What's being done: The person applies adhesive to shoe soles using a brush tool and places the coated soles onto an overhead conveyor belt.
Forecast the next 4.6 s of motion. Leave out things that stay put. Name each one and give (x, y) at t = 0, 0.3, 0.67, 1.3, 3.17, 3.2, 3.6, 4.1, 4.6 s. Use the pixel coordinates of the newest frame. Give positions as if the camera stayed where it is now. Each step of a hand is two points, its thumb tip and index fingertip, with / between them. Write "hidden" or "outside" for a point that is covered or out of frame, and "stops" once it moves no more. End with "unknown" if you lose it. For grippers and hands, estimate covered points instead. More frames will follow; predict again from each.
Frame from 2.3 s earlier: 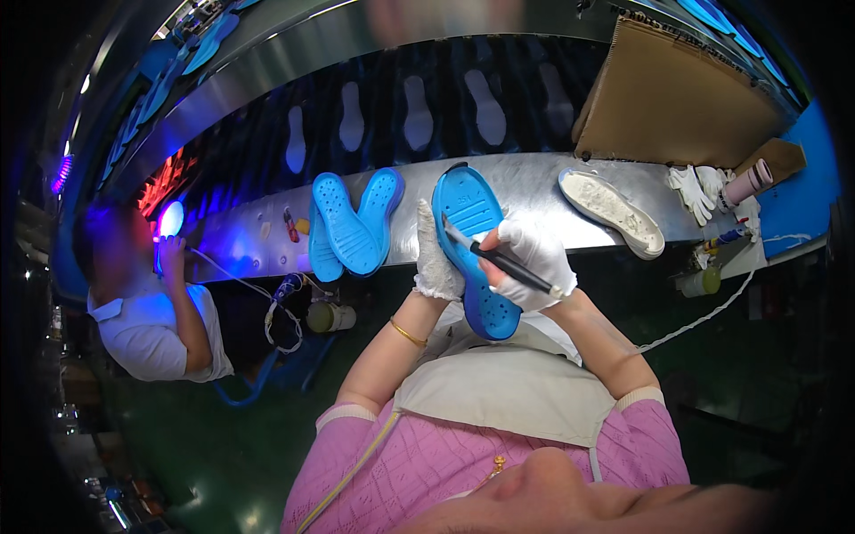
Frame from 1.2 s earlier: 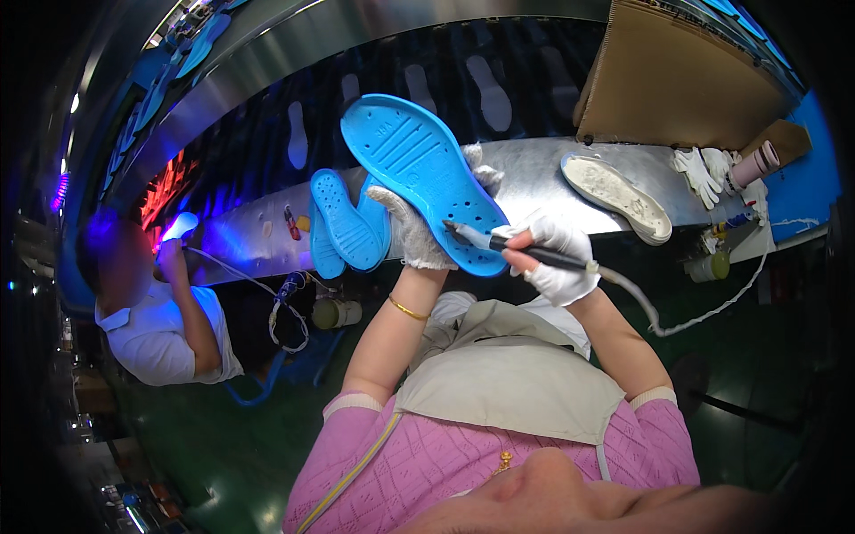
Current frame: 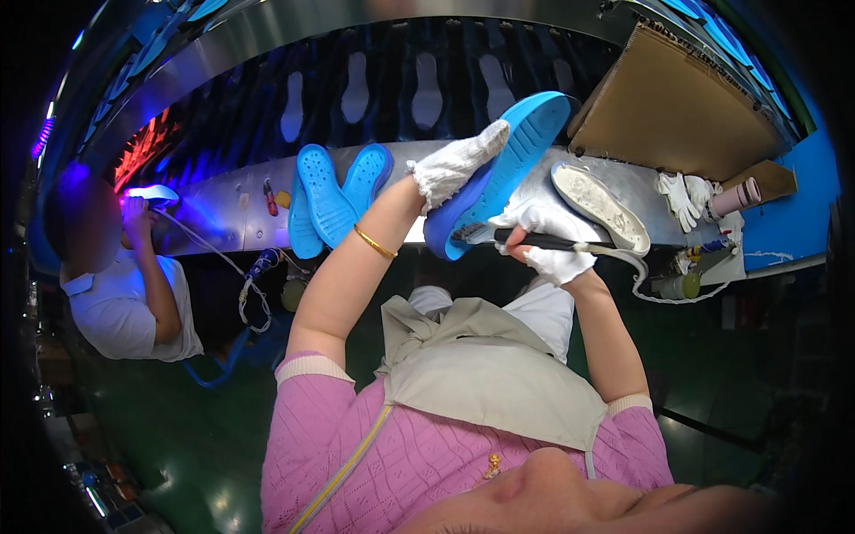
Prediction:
black adhesive brush with hose: (526, 239) (527, 231) (538, 219) (559, 211) (534, 241) (525, 250) (517, 261) (524, 278) (524, 236)
blue shoe sole: (497, 176) (485, 175) (476, 179) (464, 213) (466, 143) (463, 143) (450, 133) (462, 125) (498, 141)
left hand: (504, 127)/(512, 158) (505, 127)/(500, 148) (499, 126)/(493, 151) (445, 191)/(486, 188) (412, 168)/(485, 145) (413, 169)/(485, 144) (387, 163)/(468, 137) (402, 131)/(488, 125) (469, 113)/(501, 134)
right hand: (512, 254)/(515, 243) (511, 242)/(513, 236) (527, 235)/(533, 228) (539, 208)/(552, 198) (509, 246)/(516, 242) (505, 251)/(513, 248) (500, 270)/(508, 261) (508, 293)/(514, 285) (517, 250)/(519, 243)

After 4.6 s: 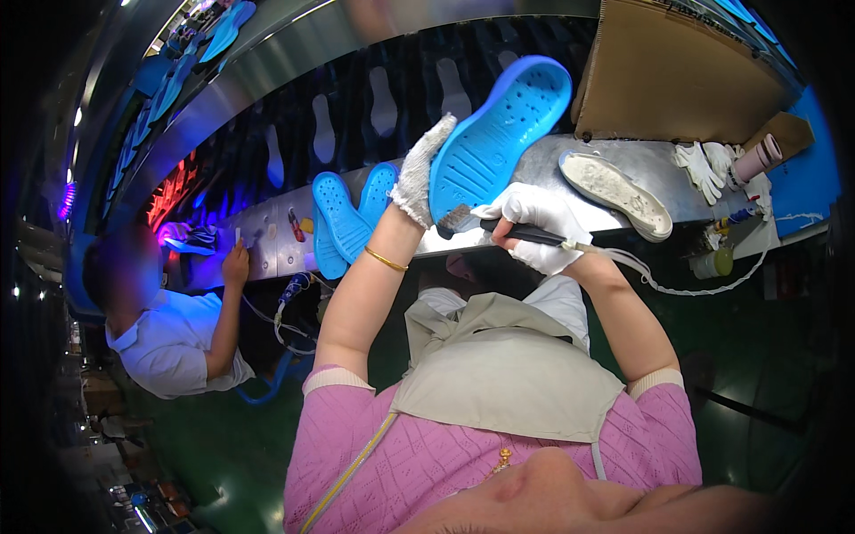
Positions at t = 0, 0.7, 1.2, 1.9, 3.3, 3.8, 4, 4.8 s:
black adhesive brush with hose: (514, 231) (548, 198) (580, 157) (563, 218) (573, 135) (560, 145) (542, 136) (524, 157)
blue shoe sole: (493, 140) (510, 178) (503, 183) (470, 164) outside outside stops
blue shoe sole: hidden hidden (230, 21) (230, 21) (230, 21) (230, 21) (236, 14) (157, 183)
left hand: (446, 119)/(484, 134) (498, 138)/(521, 166) (462, 152)/(518, 167) (434, 152)/(482, 158) outside (231, 52)/(222, 43) (223, 59)/(223, 47) (82, 190)/(115, 182)
right hand: (510, 245)/(507, 238) (535, 224)/(536, 207) (560, 164)/(566, 157) (554, 231)/(552, 230) (545, 142)/(552, 130) (541, 153)/(550, 144) (527, 147)/(534, 139) (503, 162)/(511, 149)

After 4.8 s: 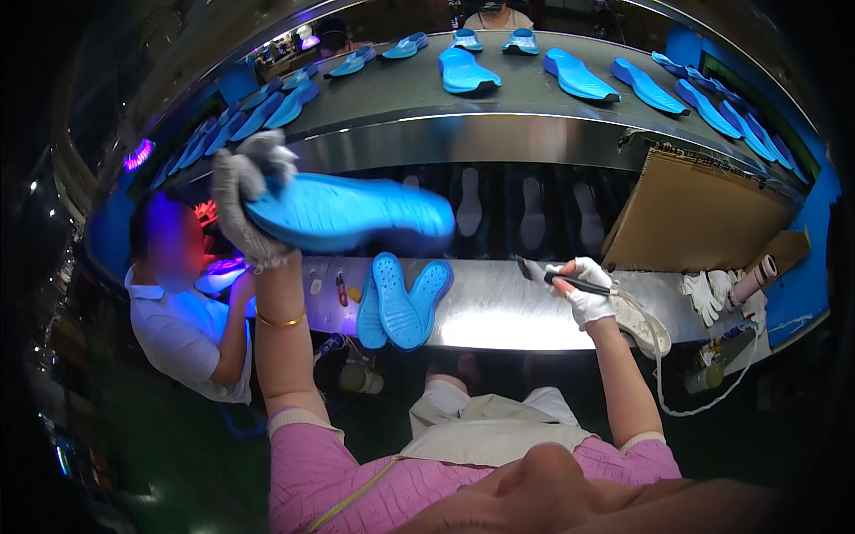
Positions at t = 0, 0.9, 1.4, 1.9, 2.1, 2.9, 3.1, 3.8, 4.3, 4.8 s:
black adhesive brush with hose: (569, 280) (530, 289) (545, 321) (553, 357) (546, 373) (545, 328) (548, 328) (547, 325) (558, 306) (566, 311)
blue shoe sole: (350, 214) (486, 327) (518, 326) (510, 354) (507, 342) (468, 269) (497, 258) (520, 275) (513, 280) (492, 309)
left hand: (212, 159)/(255, 177) (439, 284)/(482, 274) (467, 278)/(508, 275) (463, 323)/(518, 326) (472, 328)/(516, 336) (410, 283)/(489, 246) (445, 276)/(518, 253) (528, 243)/(528, 266) (521, 246)/(520, 265) (466, 273)/(500, 281)
right hand: (553, 281)/(561, 273) (516, 289)/(525, 278) (530, 318)/(538, 306) (538, 363)/(541, 357) (534, 376)/(535, 373) (531, 336)/(537, 328) (531, 342)/(537, 333) (536, 338)/(539, 333) (546, 321)/(549, 312) (549, 315)/(558, 303)

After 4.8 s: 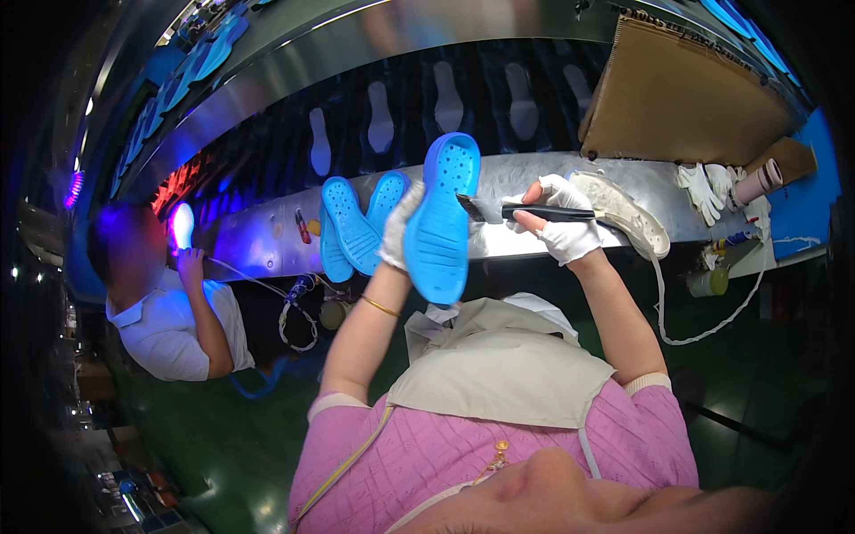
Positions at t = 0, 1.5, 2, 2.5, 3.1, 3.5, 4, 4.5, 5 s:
black adhesive brush with hose: (534, 211) (538, 222) (522, 244) (507, 251) (504, 246) (519, 229) (531, 221) (552, 212) (513, 204)
blue shoe sole: (442, 219) (459, 193) (445, 155) (428, 139) (469, 133) (502, 173) (502, 193) (489, 172) (465, 167)
left hand: (411, 181)/(454, 183) (383, 192)/(463, 164) (388, 196)/(461, 153) (368, 174)/(447, 137) (401, 132)/(473, 133) (470, 139)/(493, 164) (495, 155)/(511, 186) (447, 147)/(487, 167) (413, 175)/(464, 165)
right hand: (514, 217)/(524, 202) (521, 227)/(528, 215) (504, 248)/(510, 242) (493, 263)/(498, 257) (498, 254)/(497, 248) (508, 248)/(509, 237) (518, 238)/(516, 227) (534, 223)/(539, 214) (496, 205)/(499, 196)

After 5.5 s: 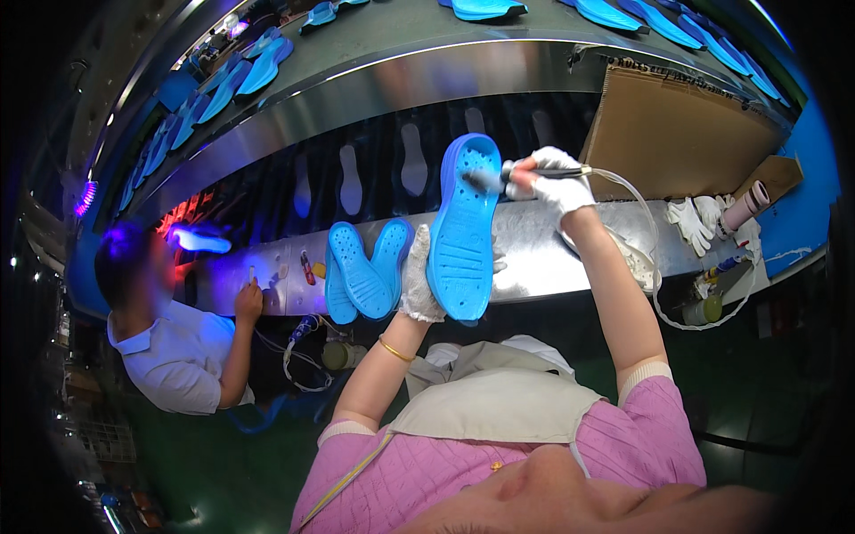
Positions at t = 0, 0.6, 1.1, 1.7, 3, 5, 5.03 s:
black adhesive brush with hose: (532, 175) (518, 205) (540, 211) (553, 212) (508, 245) (501, 278) (500, 280)
blue shoe sole: (465, 227) (441, 199) (398, 138) (383, 21) hidden hidden hidden
blue shoe sole: (265, 67) (265, 67) (265, 67) (265, 67) (469, 297) (412, 204) (414, 202)
left hand: (421, 229)/(479, 221) (406, 202)/(442, 193) (346, 125)/(407, 121) (272, 86)/(265, 79) (408, 254)/(465, 235) (366, 237)/(446, 184) (368, 236)/(449, 185)
right hand: (511, 176)/(516, 170) (512, 210)/(511, 209) (528, 217)/(532, 215) (539, 223)/(549, 211) (489, 246)/(498, 236) (493, 291)/(495, 284) (492, 292)/(494, 284)

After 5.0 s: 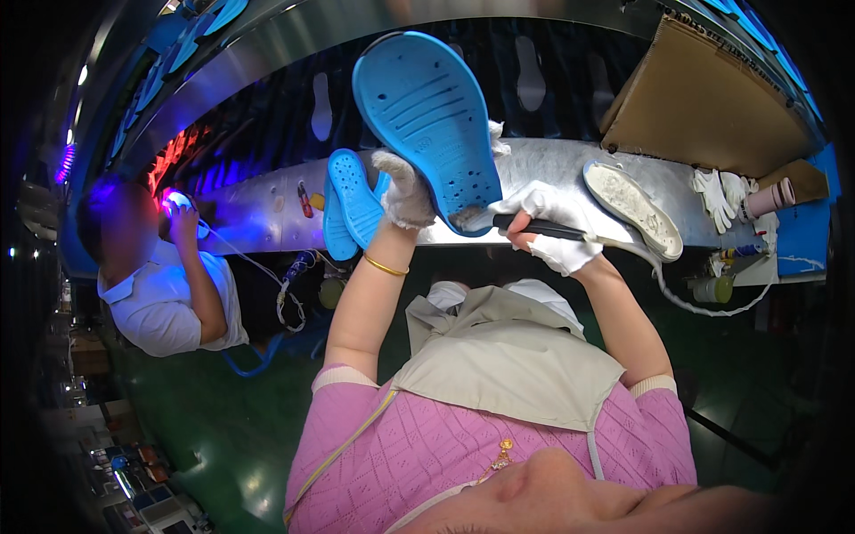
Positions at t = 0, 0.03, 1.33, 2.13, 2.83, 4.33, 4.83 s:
black adhesive brush with hose: (526, 224) (525, 226) (574, 172) (542, 216) (532, 239) (539, 244) (523, 242)
blue shoe sole: (430, 131) (433, 129) (424, 103) (509, 225) (474, 194) (473, 116) (495, 108)
left hand: (372, 169)/(469, 111) (374, 167)/(472, 113) (358, 93)/(423, 78) (460, 180)/(514, 180) (412, 162)/(470, 149) (400, 133)/(477, 116) (429, 96)/(506, 98)
right hand: (515, 239)/(519, 231) (514, 239)/(517, 230) (558, 179)/(565, 165) (527, 212)/(540, 199) (516, 249)/(517, 234) (524, 264)/(526, 253) (511, 255)/(511, 252)

